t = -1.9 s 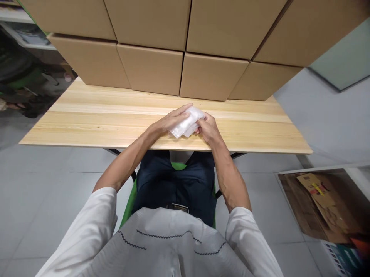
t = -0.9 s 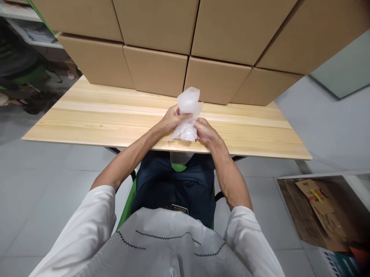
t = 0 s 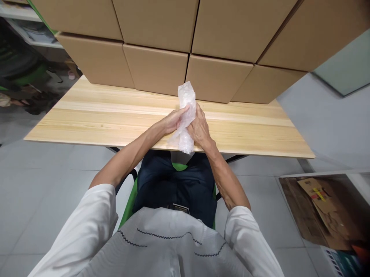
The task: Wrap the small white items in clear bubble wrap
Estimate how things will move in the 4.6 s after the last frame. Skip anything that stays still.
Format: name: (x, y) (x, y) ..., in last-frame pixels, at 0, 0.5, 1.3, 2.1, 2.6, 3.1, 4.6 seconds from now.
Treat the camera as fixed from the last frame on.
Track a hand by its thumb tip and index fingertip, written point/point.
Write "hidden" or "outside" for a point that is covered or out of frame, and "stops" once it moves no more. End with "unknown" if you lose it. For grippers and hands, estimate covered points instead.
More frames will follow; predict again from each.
clear bubble wrap sheet: (186, 118) (181, 130) (187, 126) (189, 124) (192, 124) (197, 124) (200, 125)
small white case: hidden hidden (202, 115) (206, 110) (216, 112) (215, 111) hidden
right hand: (184, 118)/(186, 105) (180, 120)/(179, 111) (204, 121)/(202, 118) (206, 126)/(200, 123) (222, 128)/(217, 124) (226, 114)/(223, 109) (203, 125)/(195, 115)

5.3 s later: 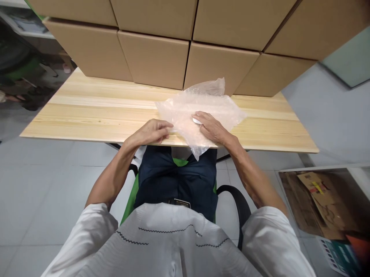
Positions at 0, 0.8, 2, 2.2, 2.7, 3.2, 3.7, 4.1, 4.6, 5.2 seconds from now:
clear bubble wrap sheet: (198, 115) (183, 117) (181, 108) (182, 108) (183, 108) (186, 106) stops
small white case: (197, 121) (182, 127) (195, 131) (196, 131) (197, 131) (198, 130) (198, 129) (198, 129) hidden hidden
left hand: (171, 134)/(175, 129) (173, 148)/(177, 144) (179, 139)/(181, 131) (182, 141)/(188, 128) (191, 136)/(195, 134) (191, 128)/(186, 132) (168, 129)/(160, 128) (156, 124)/(152, 124) (192, 146)/(200, 132) (190, 140)/(199, 134)
right hand: (202, 126)/(190, 117) (184, 133)/(173, 127) (198, 136)/(188, 126) (199, 137)/(190, 124) (200, 139)/(195, 135) (204, 130)/(203, 130) (206, 129)/(206, 130) (206, 128)/(207, 129) (201, 128)/(203, 131) (200, 136)/(192, 126)

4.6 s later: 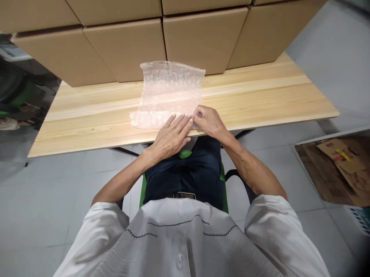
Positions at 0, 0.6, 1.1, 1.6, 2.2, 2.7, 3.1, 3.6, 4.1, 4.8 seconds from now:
clear bubble wrap sheet: (171, 97) (172, 95) (173, 95) (175, 93) (178, 91) (177, 93) (173, 94) stops
small white case: hidden hidden (186, 123) (187, 119) (187, 115) (184, 113) (183, 113) (183, 114) (182, 113) hidden
left hand: (187, 137)/(193, 121) (185, 131)/(192, 122) (181, 129)/(188, 119) (187, 122)/(187, 123) (186, 114)/(184, 114) (158, 108)/(155, 107) (148, 111)/(144, 111) (145, 116)/(143, 114) (139, 117)/(144, 113) (193, 120)/(192, 105)
right hand: (193, 116)/(196, 119) (192, 125)/(183, 116) (189, 128)/(183, 115) (191, 124)/(188, 120) (196, 115)/(196, 118) (198, 115)/(196, 115) (198, 114)/(197, 114) stops

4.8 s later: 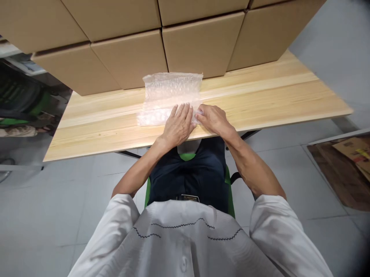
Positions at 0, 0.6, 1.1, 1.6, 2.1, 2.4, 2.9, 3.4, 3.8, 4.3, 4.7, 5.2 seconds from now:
left hand: (195, 123)/(194, 108) (193, 124)/(191, 109) (193, 127)/(191, 110) (184, 127)/(178, 111) (172, 127)/(161, 113) (165, 126)/(152, 116) (144, 129)/(135, 124) (182, 128)/(186, 118) (178, 123)/(183, 116) (177, 118)/(178, 117) (174, 113)/(172, 115) (170, 113)/(168, 114)
right hand: (198, 116)/(198, 115) (202, 110)/(201, 106) (181, 126)/(180, 106) (182, 128)/(182, 111) (184, 129)/(183, 111) (184, 129)/(187, 109) (185, 130)/(187, 111) (189, 125)/(183, 114) (191, 123)/(186, 116) (194, 118)/(189, 115) (196, 113)/(193, 115) (193, 107)/(191, 99)

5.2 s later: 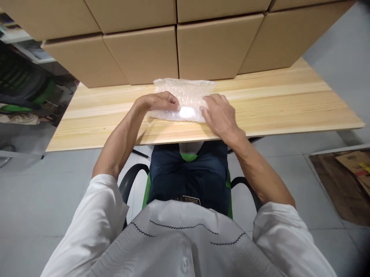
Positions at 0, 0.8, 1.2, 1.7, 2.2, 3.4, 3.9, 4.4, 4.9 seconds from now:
clear bubble wrap sheet: (183, 101) (179, 103) (178, 102) (178, 102) (180, 102) (175, 103) (177, 102) (178, 100) (177, 105)
left hand: (177, 113)/(174, 113) (161, 114)/(164, 112) (154, 114)/(153, 112) (161, 100)/(156, 87) (191, 120)/(183, 104) (154, 116)/(145, 103) (186, 121)/(190, 110) (184, 119)/(189, 108) (186, 122)/(189, 115)
right hand: (201, 108)/(198, 100) (185, 121)/(179, 106) (185, 122)/(180, 107) (185, 121)/(179, 106) (184, 119)/(179, 107) (190, 123)/(192, 106) (192, 123)/(195, 106) (197, 125)/(192, 109) (193, 122)/(190, 116)

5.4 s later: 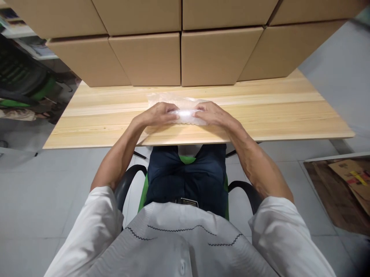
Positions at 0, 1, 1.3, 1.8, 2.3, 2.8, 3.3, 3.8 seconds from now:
small white case: (186, 115) (183, 110) (186, 109) (185, 109) (184, 109) (183, 108) (182, 109) (179, 109)
left hand: (178, 117)/(178, 117) (158, 106)/(158, 102) (184, 114)/(181, 96) (190, 118)/(191, 102) (187, 119)/(192, 104) (179, 119)/(173, 104) (173, 119)/(168, 103) (169, 118)/(166, 105)
right hand: (194, 115)/(195, 118) (199, 106)/(199, 112) (199, 106)/(199, 112) (203, 104)/(202, 111) (179, 115)/(180, 99) (191, 116)/(184, 103) (184, 119)/(182, 100) (186, 117)/(179, 102)

